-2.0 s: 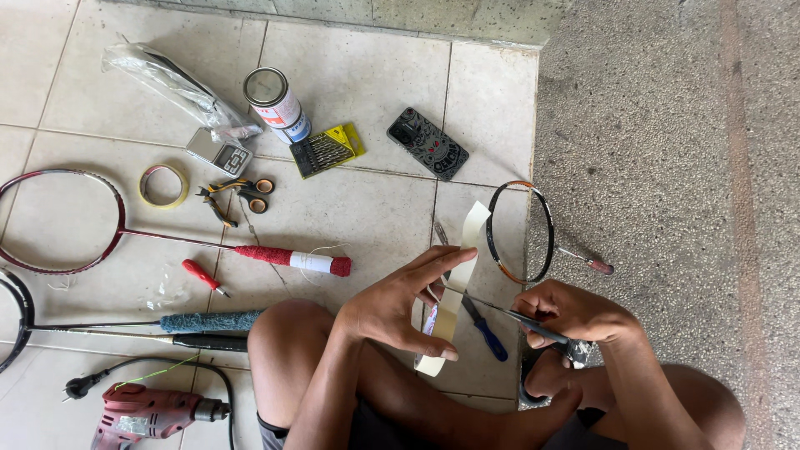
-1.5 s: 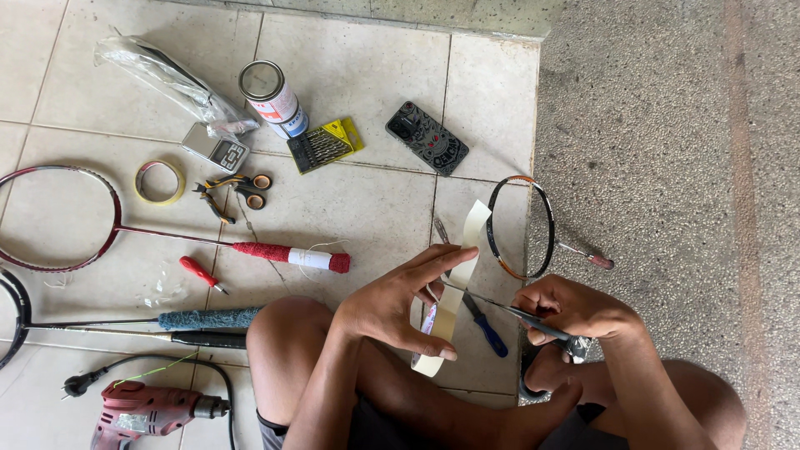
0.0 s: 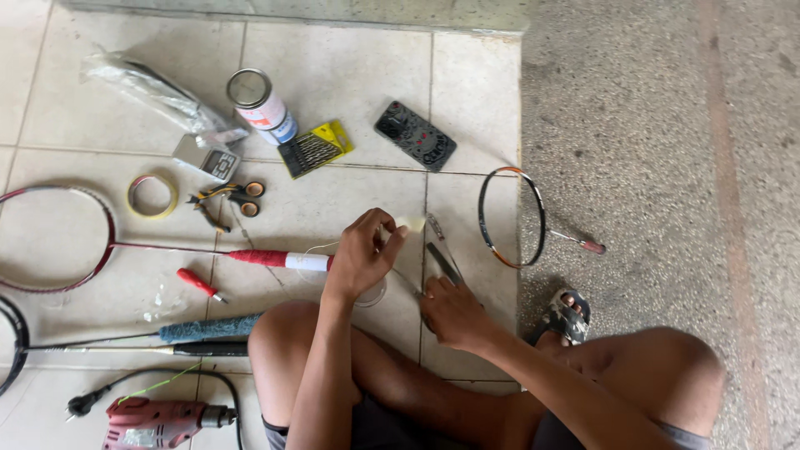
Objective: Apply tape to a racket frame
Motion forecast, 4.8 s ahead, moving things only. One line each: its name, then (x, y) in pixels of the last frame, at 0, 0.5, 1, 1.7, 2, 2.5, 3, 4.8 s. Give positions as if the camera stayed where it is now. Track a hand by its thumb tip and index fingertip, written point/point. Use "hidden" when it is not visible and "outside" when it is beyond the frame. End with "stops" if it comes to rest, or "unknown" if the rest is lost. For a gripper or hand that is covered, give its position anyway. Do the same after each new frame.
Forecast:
orange and black badminton racket: (544, 228) (544, 228) (544, 228) (537, 254) (677, 309) (711, 391) (711, 324) (519, 41)
strip of cream masking tape: (408, 226) (487, 281) (504, 288) (609, 284) (625, 405) outside (623, 401) (596, 168)
black-handled scissors: (415, 291) (429, 302) stops
left hand: (401, 234)/(394, 231) (459, 289)/(477, 245) (483, 285)/(496, 233) (533, 258)/(539, 249) (492, 237)/(505, 225) (492, 264)/(518, 260) (523, 299)/(550, 301) (510, 283)/(519, 250)
right hand: (428, 313)/(432, 315) (473, 278)/(473, 252) (503, 273)/(501, 264) (605, 265)/(602, 266) (623, 387)/(609, 374) outside/(640, 438) (627, 367)/(627, 365) (631, 133)/(631, 144)

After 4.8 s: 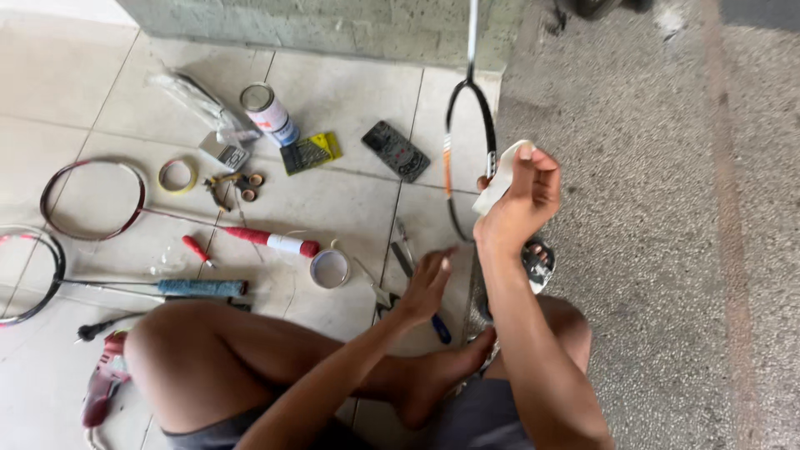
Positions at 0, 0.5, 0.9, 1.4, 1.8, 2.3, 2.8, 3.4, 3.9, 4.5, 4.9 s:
orange and black badminton racket: (470, 81) (460, 76) (473, 76) (471, 71) (488, 70) (504, 67) (501, 72) (473, 97) (498, 84) stops
strip of cream masking tape: (499, 179) (495, 170) (494, 175) (517, 162) (542, 162) (510, 142) (493, 136) (483, 140) (478, 138) (477, 128) (470, 136)
blue-handled metal file: (418, 285) (347, 234) (331, 228) stops
left hand: (446, 283)/(457, 255) (400, 261)/(393, 230) (443, 206)/(441, 200) (446, 180)/(449, 173) (452, 190)/(454, 171) (462, 150)/(461, 131) (469, 125)/(471, 112) (467, 119)/(468, 113) (469, 113)/(468, 108) (464, 110)/(467, 112) (456, 110)/(461, 115)
right hand: (524, 152)/(526, 161) (521, 143)/(522, 150) (517, 146)/(519, 151) (536, 130)/(540, 129) (551, 135)/(558, 136) (503, 114)/(504, 115) (489, 106)/(490, 105) (483, 118)/(483, 120) (484, 119)/(486, 121) (476, 106)/(477, 107) (472, 115)/(472, 121)

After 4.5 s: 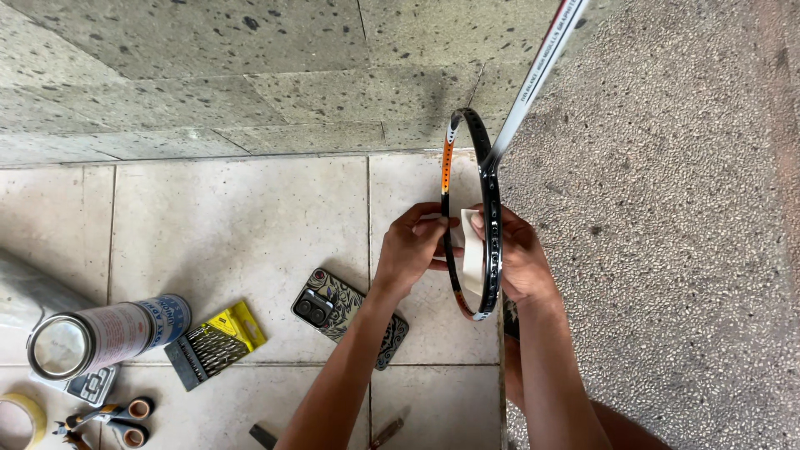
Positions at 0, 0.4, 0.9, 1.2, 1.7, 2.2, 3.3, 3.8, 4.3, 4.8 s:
strip of cream masking tape: (472, 251) (460, 251) stops
left hand: (446, 220)/(449, 210) (432, 219)/(440, 216) (430, 217)/(439, 216) (432, 215)/(442, 215) (437, 219)/(441, 219) (438, 220)/(442, 222) (438, 220)/(444, 223) (442, 220)/(447, 222) (433, 217)/(446, 213) (446, 220)/(447, 214)
right hand: (465, 216)/(465, 207) (459, 220)/(459, 220) (456, 223)/(455, 225) (453, 219)/(456, 222) (453, 219)/(454, 223) (457, 219)/(456, 222) (459, 218)/(455, 223) (460, 218)/(456, 223) (462, 218)/(457, 221) (469, 220)/(462, 225)

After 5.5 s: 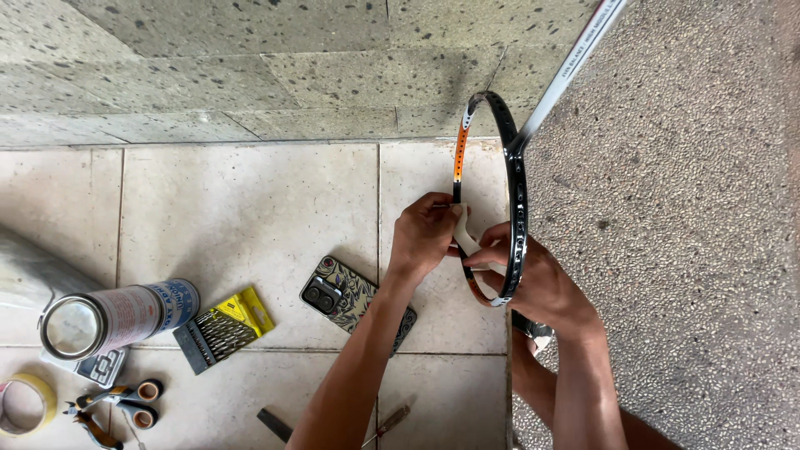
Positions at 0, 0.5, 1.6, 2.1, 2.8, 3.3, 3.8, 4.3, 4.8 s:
orange and black badminton racket: (515, 149) (506, 149) (494, 133) (548, 305) outside outside outside outside outside
strip of cream masking tape: (464, 234) (462, 233) (460, 232) (473, 333) (494, 430) (511, 444) (493, 388) (474, 369) (437, 415)
left hand: (458, 208)/(457, 201) (458, 209)/(456, 202) (465, 209)/(463, 201) (479, 310)/(473, 292) (509, 409)/(495, 378) (518, 434)/(508, 384) (503, 396)/(489, 354) (481, 379)/(462, 342) (461, 420)/(407, 396)
right hand: (485, 271)/(471, 260) (466, 282)/(458, 270) (584, 193)/(524, 79) outside outside outside outside outside outside

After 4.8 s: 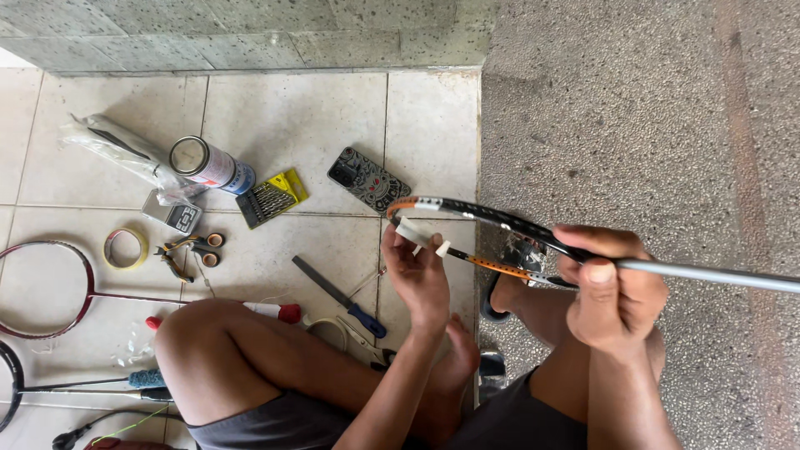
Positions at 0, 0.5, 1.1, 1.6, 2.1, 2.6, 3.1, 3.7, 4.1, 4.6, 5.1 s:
orange and black badminton racket: (582, 256) (670, 308) (649, 392) (642, 405) (631, 414) (621, 414) (609, 400) (595, 391) (601, 390) (594, 388) (583, 368)
strip of cream masking tape: (420, 236) (444, 280) (436, 289) (442, 281) (434, 280) (437, 282) (434, 274) (446, 287) (447, 286) (447, 287) (449, 280)
left hand: (435, 238)/(400, 225) (455, 290)/(419, 274) (447, 295)/(417, 273) (451, 292)/(420, 265) (458, 293)/(442, 281) (470, 298)/(440, 269) (458, 284)/(437, 277) (425, 260)/(415, 248) (461, 288)/(445, 283) (459, 289)/(433, 270) (427, 252)/(409, 236)
right hand: (595, 267)/(567, 234) (693, 333)/(654, 286) (682, 418)/(650, 380) (669, 426)/(639, 382) (651, 420)/(627, 388) (642, 418)/(619, 388) (620, 406)/(602, 375) (604, 395)/(592, 366) (598, 387)/(580, 366) (588, 382)/(573, 360) (587, 377)/(570, 359)

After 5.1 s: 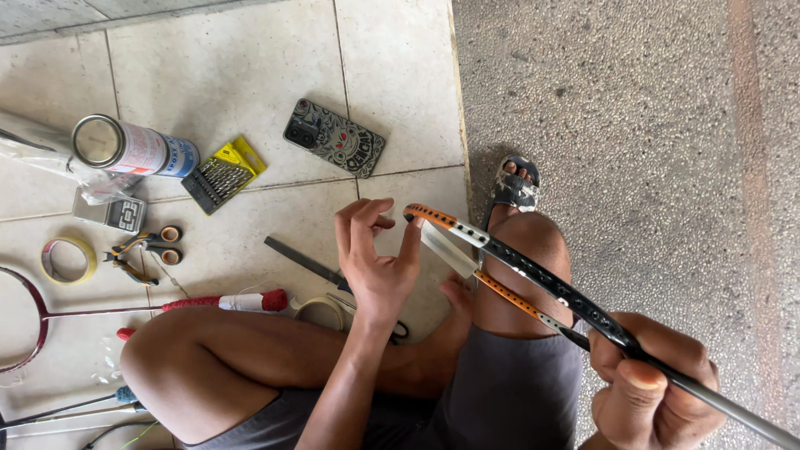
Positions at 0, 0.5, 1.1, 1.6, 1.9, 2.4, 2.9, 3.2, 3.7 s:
orange and black badminton racket: (629, 346) (619, 352) (639, 362) (629, 355) (630, 354) (638, 369) (646, 365) (640, 366) (643, 357)
left hand: (417, 219)/(393, 205) (435, 242)/(413, 227) (479, 267)/(463, 259) (452, 249)/(443, 265) (434, 226)/(419, 221) (479, 265)/(473, 262) (464, 254)/(471, 264) (475, 262)/(474, 272) (461, 251)/(460, 255)
right hand: (640, 364)/(607, 332) (629, 364)/(601, 325) (648, 381)/(619, 349) (638, 372)/(612, 349) (640, 371)/(612, 346) (645, 377)/(623, 349) (654, 379)/(629, 350) (646, 375)/(619, 347) (646, 373)/(621, 350)

